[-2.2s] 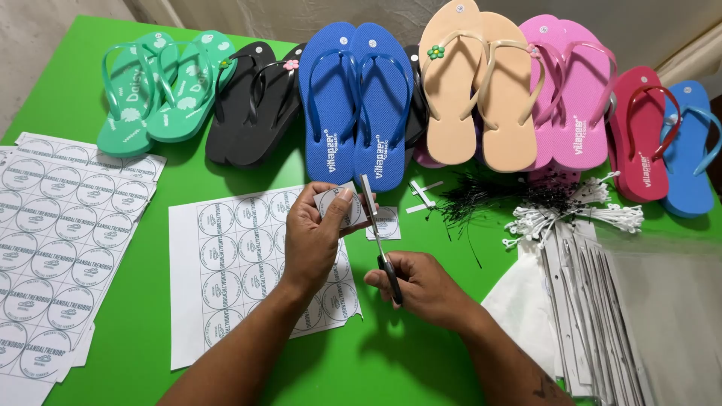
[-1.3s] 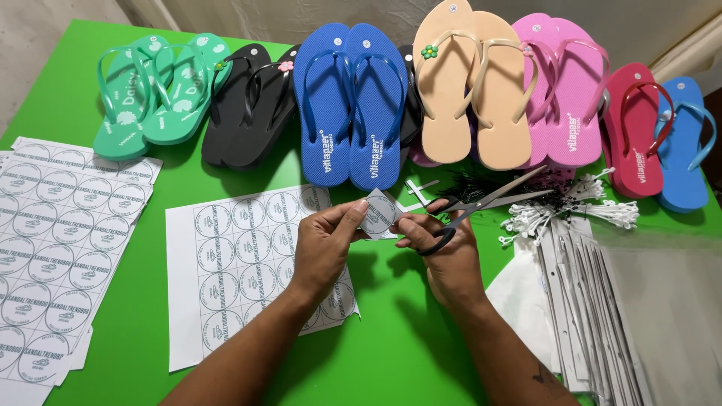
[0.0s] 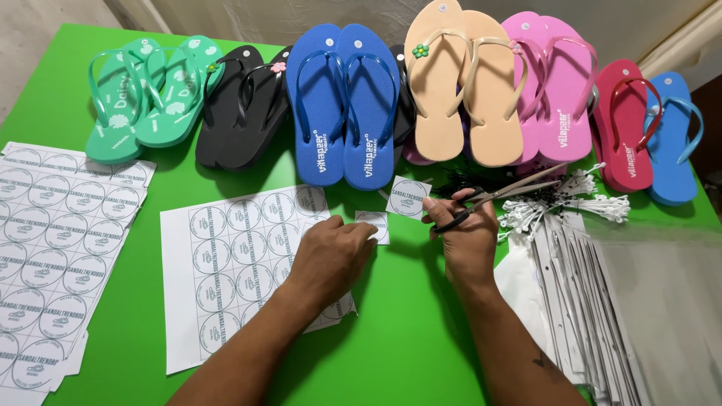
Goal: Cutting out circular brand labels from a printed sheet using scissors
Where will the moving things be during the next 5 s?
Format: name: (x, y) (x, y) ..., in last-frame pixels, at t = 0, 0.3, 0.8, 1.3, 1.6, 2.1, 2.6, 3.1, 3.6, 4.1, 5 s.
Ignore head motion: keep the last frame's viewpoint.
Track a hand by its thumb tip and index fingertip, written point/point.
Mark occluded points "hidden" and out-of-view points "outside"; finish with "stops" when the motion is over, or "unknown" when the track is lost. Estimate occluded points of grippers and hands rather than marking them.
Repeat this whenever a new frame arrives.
black-handled scissors: (485, 197) (457, 195) (410, 198) (420, 187) (440, 185) (457, 190) (465, 191) (451, 194) (414, 202) (430, 192) (454, 206)
square paper label with round logo: (408, 197) (386, 217) (372, 224) (366, 221) stops
square paper label with round logo: hidden hidden hidden hidden hidden (315, 241) (316, 239) (341, 216) (360, 226) (365, 216) (368, 210)
left hand: (368, 237)/(368, 236) (331, 217)/(344, 206) (354, 227)/(360, 225) (361, 245)/(365, 241) (358, 242)/(362, 237) (294, 205)/(288, 203) (314, 260)/(304, 225) (356, 235)/(343, 199) (369, 241)/(359, 201) (375, 224)/(371, 219) (375, 220)/(372, 219)
right hand: (429, 199)/(454, 196) (405, 213)/(433, 207) (382, 223)/(410, 212) (387, 213)/(415, 208) (404, 201)/(427, 200) (416, 194)/(434, 199) (426, 192)/(439, 198) (411, 201)/(424, 203) (382, 227)/(409, 213) (397, 214)/(426, 207) (393, 221)/(413, 207)

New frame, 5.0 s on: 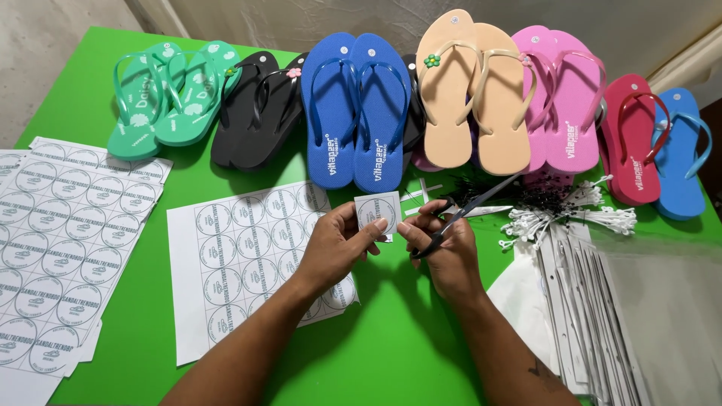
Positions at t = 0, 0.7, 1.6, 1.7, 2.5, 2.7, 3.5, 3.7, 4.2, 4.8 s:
black-handled scissors: (463, 212) (426, 210) (383, 242) stops
square paper label with round logo: (378, 213) (348, 191) (342, 184) stops
left hand: (384, 223)/(381, 222) (353, 194)/(354, 202) (348, 186)/(347, 189) (348, 187)/(347, 191) (352, 190)/(347, 199) stops
right hand: (402, 224)/(421, 211) (387, 233)/(383, 239) (375, 267)/(382, 290) (375, 268)/(383, 291) (371, 268)/(383, 295) stops

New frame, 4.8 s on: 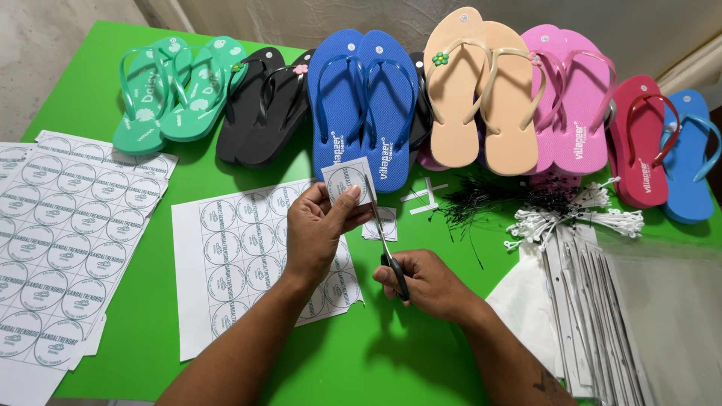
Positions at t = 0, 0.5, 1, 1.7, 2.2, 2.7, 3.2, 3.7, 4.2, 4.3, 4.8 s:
square paper label with round logo: (349, 185) (346, 186) (338, 191) (340, 194) (341, 193) (344, 195) stops

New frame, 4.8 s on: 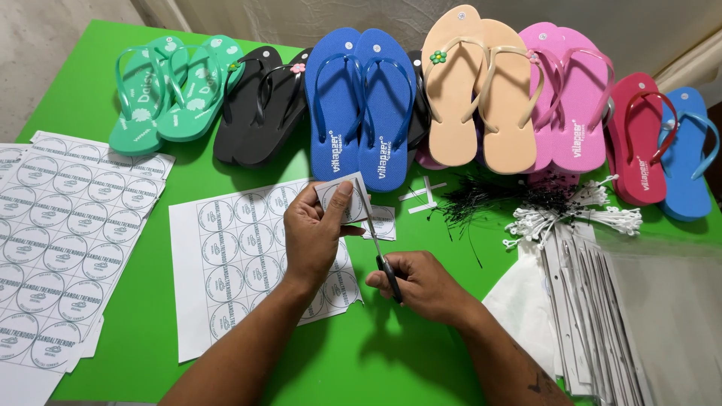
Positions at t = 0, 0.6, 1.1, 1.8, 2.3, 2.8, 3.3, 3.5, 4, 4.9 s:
black-handled scissors: (378, 249) (379, 249) (379, 249) (382, 248) (483, 207) (440, 202) (463, 197) (422, 207) (493, 203) (477, 217)
square paper label with round logo: (342, 200) (344, 202) (344, 202) (348, 205) (361, 219) hidden hidden hidden (365, 243) (392, 219)
left hand: (348, 183)/(348, 193) (351, 185)/(352, 196) (354, 187)/(354, 196) (357, 190)/(357, 196) (376, 209)/(371, 215) (371, 261)/(365, 255) (371, 267)/(365, 260) (373, 275)/(368, 266) (374, 247)/(363, 250) (398, 228)/(392, 232)
right hand: (365, 275)/(386, 294) (366, 275)/(386, 295) (366, 273)/(386, 294) (363, 268)/(385, 289) (463, 207)/(431, 220) (414, 216)/(385, 226) (428, 209)/(410, 214) (395, 228)/(387, 224) (447, 197)/(445, 198) (416, 217)/(446, 207)

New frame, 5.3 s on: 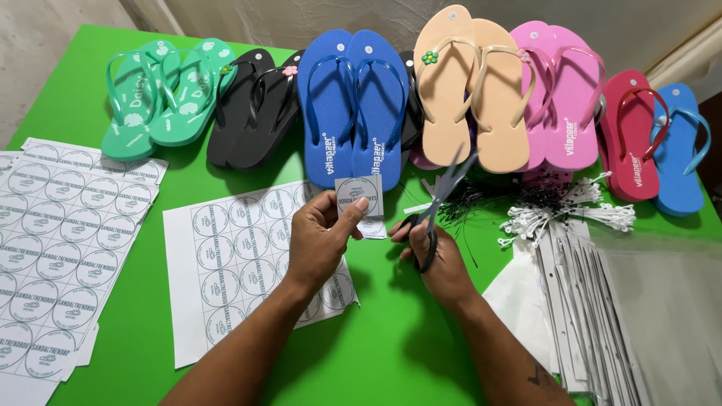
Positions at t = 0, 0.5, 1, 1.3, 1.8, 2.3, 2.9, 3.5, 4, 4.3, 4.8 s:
black-handled scissors: (434, 206) (384, 242) (380, 245) (379, 244) (380, 245) (380, 245) (379, 246) (378, 246) (374, 252) stops
square paper label with round logo: (359, 197) (344, 189) (346, 191) (346, 191) (347, 192) (346, 191) (345, 191) (344, 191) (335, 198) stops
left hand: (366, 200)/(362, 211) (351, 194)/(351, 200) (352, 193)/(351, 202) (352, 193)/(350, 203) (353, 194)/(351, 204) (353, 192)/(350, 203) (352, 192)/(350, 203) (353, 191)/(350, 200) (344, 187)/(345, 195) (342, 187)/(343, 196) (347, 191)/(348, 201)
right hand: (416, 221)/(394, 236) (372, 265)/(380, 291) (367, 270)/(381, 295) (368, 269)/(380, 295) (368, 269)/(381, 295) (365, 268)/(381, 294) (363, 268)/(381, 294) (362, 270)/(382, 295) (360, 280)/(384, 299) stops

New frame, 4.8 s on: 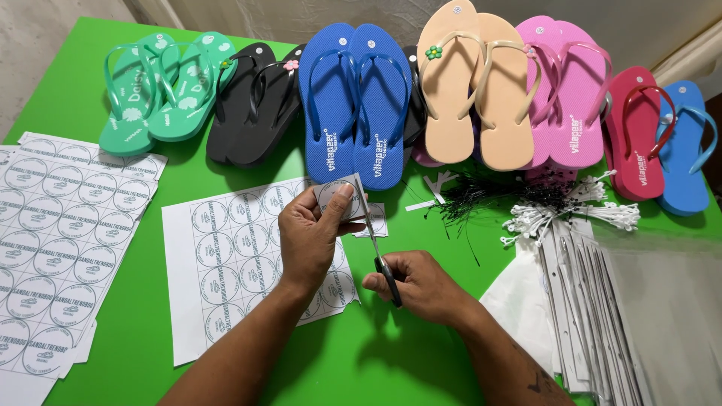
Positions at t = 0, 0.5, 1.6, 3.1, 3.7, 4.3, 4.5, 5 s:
black-handled scissors: (376, 249) (376, 249) (376, 249) (476, 217) (491, 222) (466, 218) (468, 217) (430, 208)
square paper label with round logo: (340, 198) (339, 200) (340, 203) (371, 204) (396, 212) (381, 208) (383, 208) (371, 216)
left hand: (349, 188)/(350, 198) (349, 188)/(350, 197) (351, 188)/(354, 196) (353, 197)/(368, 192) (387, 226)/(397, 231) (375, 208)/(368, 213) (370, 202)/(363, 203) (346, 219)/(361, 219)
right hand: (363, 277)/(385, 296) (362, 277)/(384, 295) (362, 277)/(385, 294) (419, 213)/(423, 214) (423, 217)/(447, 209) (399, 224)/(428, 211) (402, 220)/(431, 210) (390, 230)/(419, 220)

